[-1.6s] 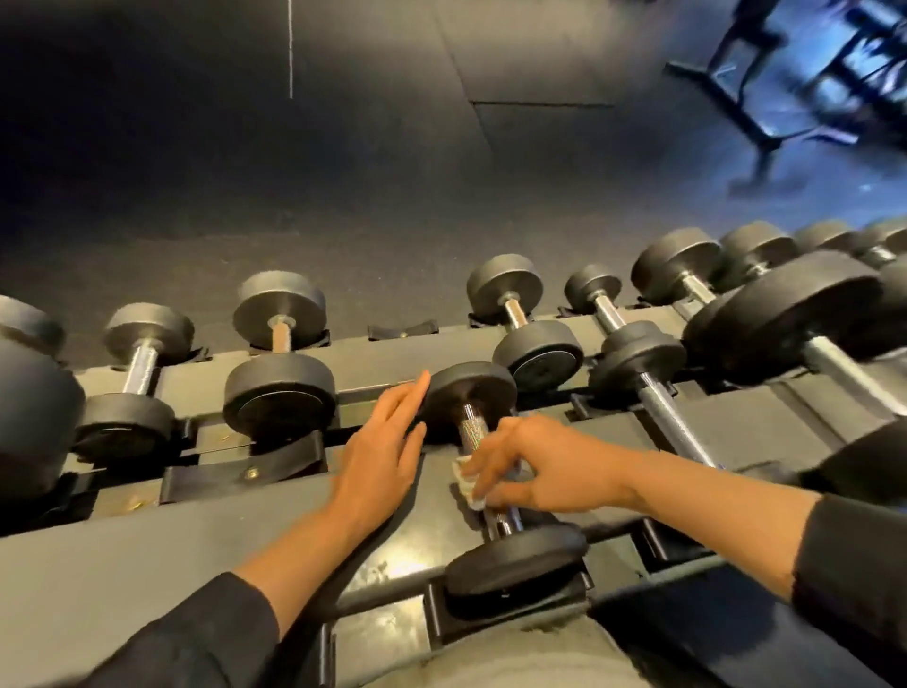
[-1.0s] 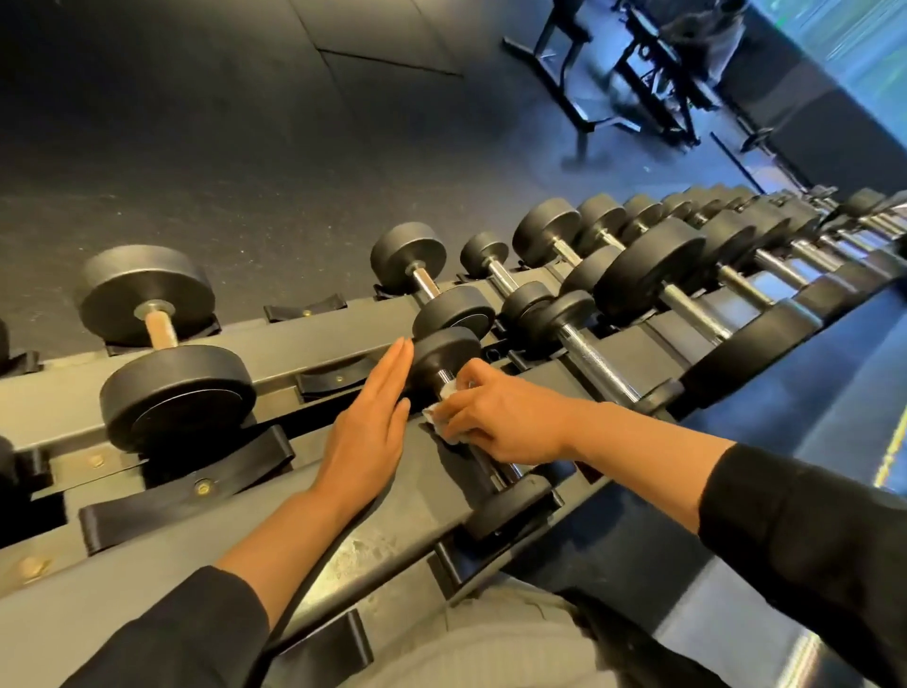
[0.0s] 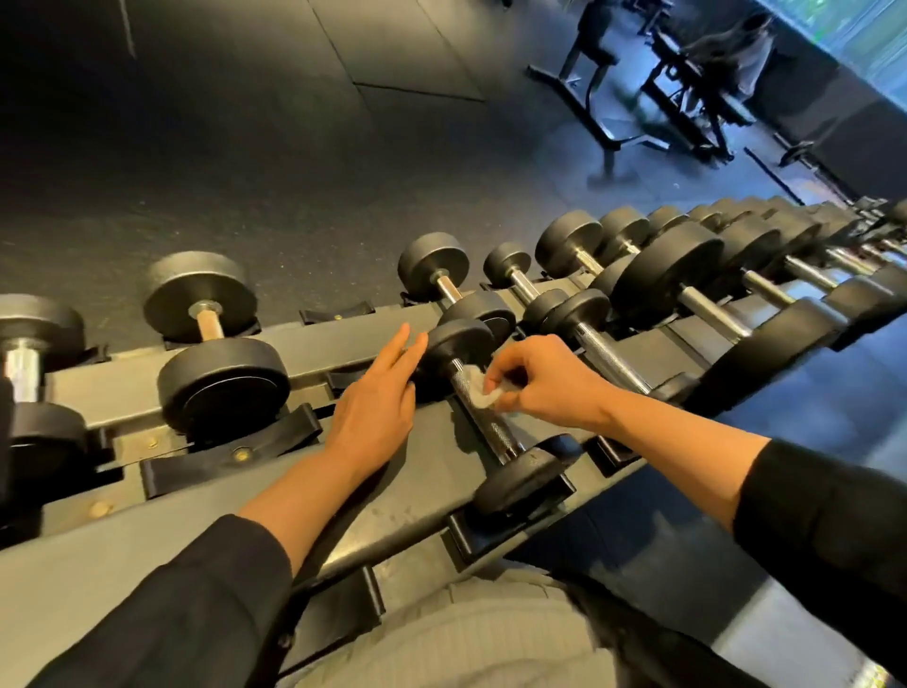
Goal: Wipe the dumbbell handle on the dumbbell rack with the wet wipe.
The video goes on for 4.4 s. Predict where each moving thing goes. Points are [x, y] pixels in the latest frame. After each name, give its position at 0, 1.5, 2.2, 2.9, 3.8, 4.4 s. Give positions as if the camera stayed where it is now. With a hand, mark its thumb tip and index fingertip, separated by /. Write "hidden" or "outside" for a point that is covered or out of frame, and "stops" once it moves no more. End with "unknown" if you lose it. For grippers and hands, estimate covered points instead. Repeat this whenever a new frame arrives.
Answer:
crumpled white wet wipe: [479, 387] outside outside outside outside outside
left hand: [410, 380]/[419, 327] outside outside outside outside outside
right hand: [490, 396]/[482, 391] outside outside outside outside outside

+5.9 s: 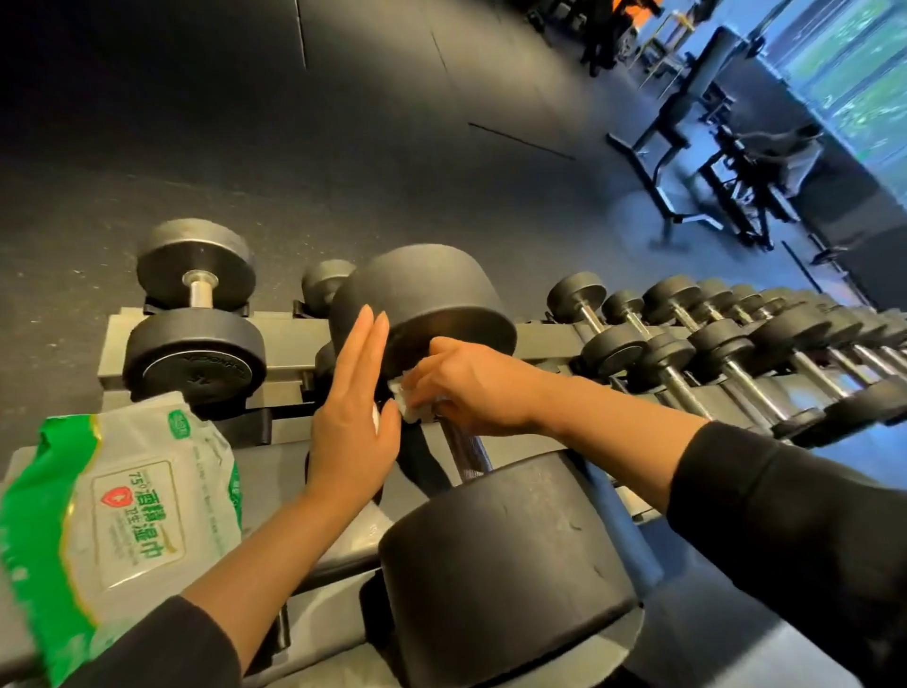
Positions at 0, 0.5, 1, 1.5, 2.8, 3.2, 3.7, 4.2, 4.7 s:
crumpled white wet wipe: [408, 400] [451, 478] [447, 429] [446, 426] [416, 343] [397, 292] [378, 310] [439, 378] [470, 382]
crumpled white wet wipe: [376, 417] [376, 426] hidden hidden [377, 251] [414, 316] [494, 295] [522, 383] [478, 388]
left hand: [392, 394]/[380, 315] [386, 404]/[373, 325] [390, 398]/[374, 320] [389, 408]/[374, 326] [397, 204]/[357, 133] [385, 255]/[345, 178] [380, 316]/[364, 220] [450, 374]/[467, 319] [462, 379]/[497, 303]
right hand: [427, 410]/[404, 405] [473, 470]/[446, 469] [457, 439]/[448, 432] [448, 441]/[433, 423] [404, 416]/[393, 291] [429, 360]/[408, 320] [489, 302]/[505, 258] [518, 383]/[525, 365] [476, 389]/[474, 373]

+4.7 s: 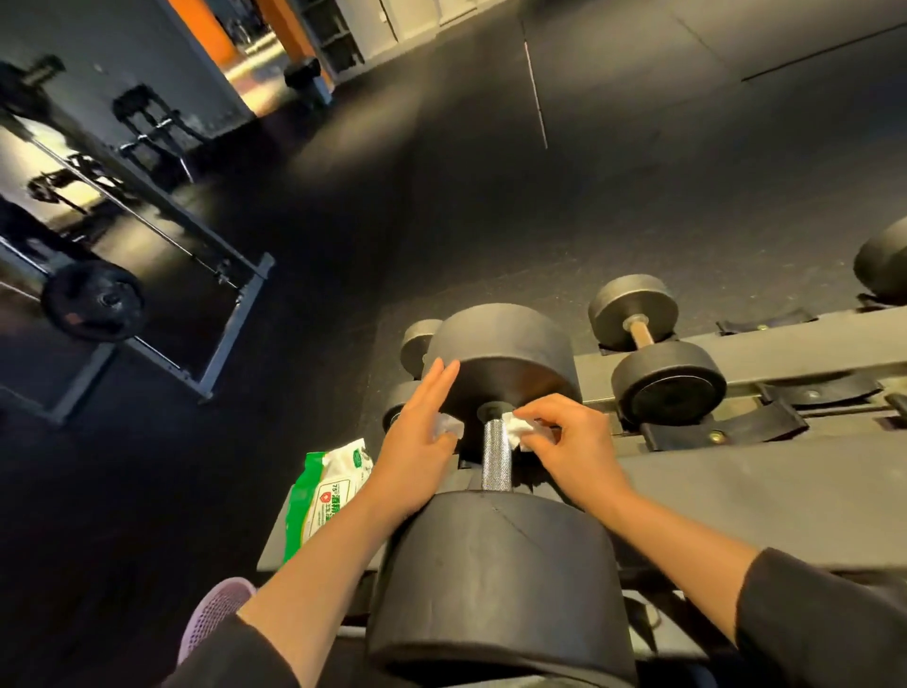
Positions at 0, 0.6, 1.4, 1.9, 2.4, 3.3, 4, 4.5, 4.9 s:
crumpled white wet wipe: [448, 427] [452, 431] [448, 428] [423, 430] [422, 431] hidden hidden hidden hidden
crumpled white wet wipe: [522, 430] [526, 495] [503, 492] [496, 463] [480, 424] [465, 443] [470, 444] [470, 507] [499, 438]
left hand: [454, 424]/[461, 355] [461, 429]/[472, 361] [450, 429]/[463, 362] [428, 422]/[418, 364] [427, 425]/[413, 372] [435, 428]/[422, 382] [445, 436]/[423, 384] [434, 442]/[418, 389] [435, 427]/[422, 374]
right hand: [521, 431]/[512, 415] [513, 505]/[516, 498] [500, 505]/[496, 498] [498, 464]/[484, 457] [478, 415]/[469, 409] [468, 437]/[452, 433] [483, 444]/[462, 442] [472, 505]/[462, 506] [514, 435]/[491, 431]

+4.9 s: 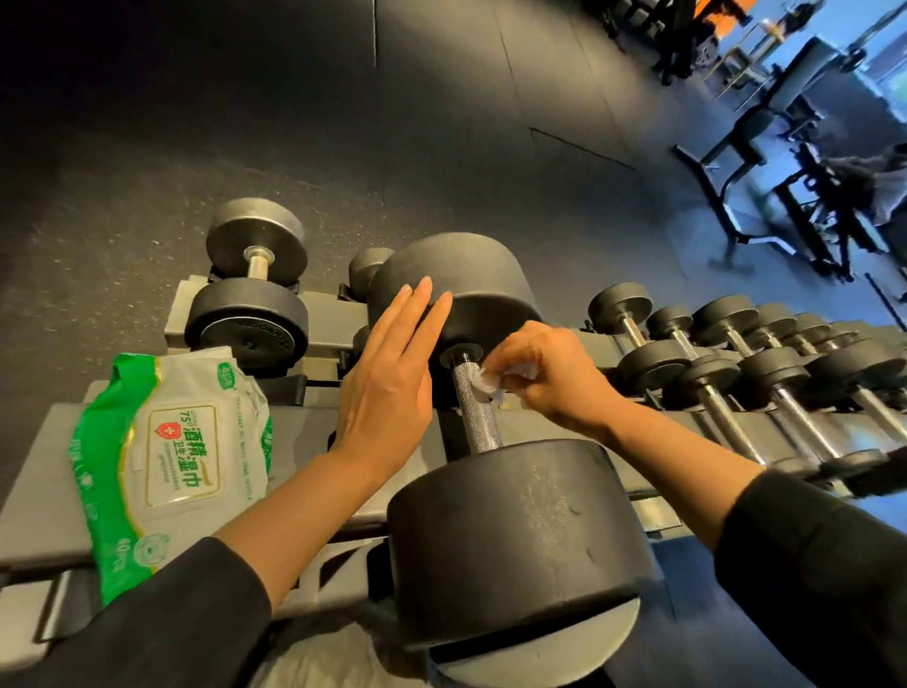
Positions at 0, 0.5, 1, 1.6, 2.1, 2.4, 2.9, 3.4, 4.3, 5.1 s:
crumpled white wet wipe: [486, 382] [628, 334] [778, 398] [716, 398] [729, 428] [737, 447] [716, 410] [745, 407] [745, 427] [743, 441]
left hand: [416, 357]/[436, 293] [559, 314]/[612, 255] [740, 398]/[776, 362] [693, 401]/[719, 364] [689, 403]/[706, 359] [697, 405]/[713, 357] [694, 395]/[709, 355] [699, 401]/[719, 364] [734, 405]/[743, 362] [740, 411]/[746, 372]
right hand: [504, 382]/[480, 374] [626, 341]/[623, 309] [782, 399]/[781, 388] [727, 407]/[714, 391] [721, 430]/[720, 429] [741, 444]/[728, 436] [729, 410]/[725, 404] [753, 406]/[753, 400] [738, 420]/[749, 417] [741, 448]/[747, 443]

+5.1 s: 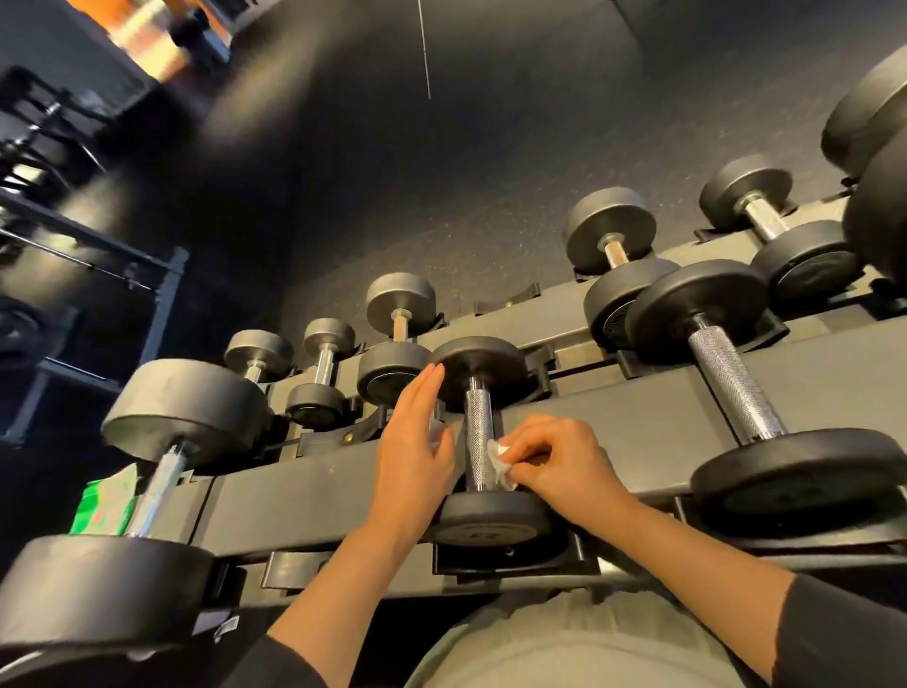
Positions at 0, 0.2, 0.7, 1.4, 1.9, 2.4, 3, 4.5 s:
crumpled white wet wipe: [500, 458] [495, 419] [495, 465] [739, 321] [762, 344] [744, 343] [790, 419] [789, 404]
left hand: [447, 422]/[440, 362] [447, 423]/[443, 366] [435, 425]/[433, 378] [587, 354]/[633, 300] [665, 344]/[664, 267] [685, 352]/[681, 266] [680, 359]/[681, 271] [658, 338]/[710, 256]
right hand: [503, 468]/[500, 461] [501, 426]/[500, 425] [493, 472]/[498, 462] [742, 320]/[722, 292] [763, 343]/[754, 330] [739, 352]/[740, 334] [784, 423]/[791, 414] [808, 402]/[762, 392]

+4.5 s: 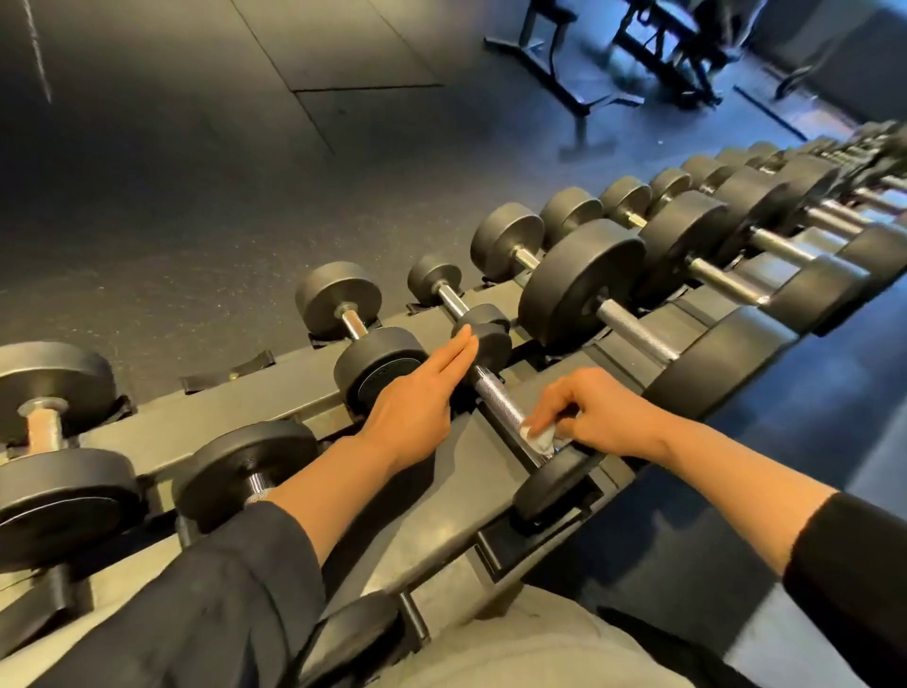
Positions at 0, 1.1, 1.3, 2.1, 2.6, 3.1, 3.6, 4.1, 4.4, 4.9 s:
crumpled white wet wipe: [539, 436] [474, 410] [467, 396] [560, 391] [626, 310] [609, 318] [603, 324] [608, 324] [611, 324] [616, 324]
left hand: [441, 399]/[472, 332] [425, 408]/[445, 335] [430, 404]/[438, 328] [438, 388]/[457, 343] [579, 338]/[592, 272] [574, 353]/[574, 287] [550, 349]/[573, 274] [553, 350]/[566, 281] stops
right hand: [547, 432]/[523, 430] [490, 420]/[471, 410] [484, 413]/[470, 403] [569, 388]/[559, 383] [637, 300]/[623, 300] [614, 313]/[589, 312] [605, 317]/[585, 323] [636, 334]/[613, 350] [658, 351]/[639, 363] [623, 324]/[598, 321]

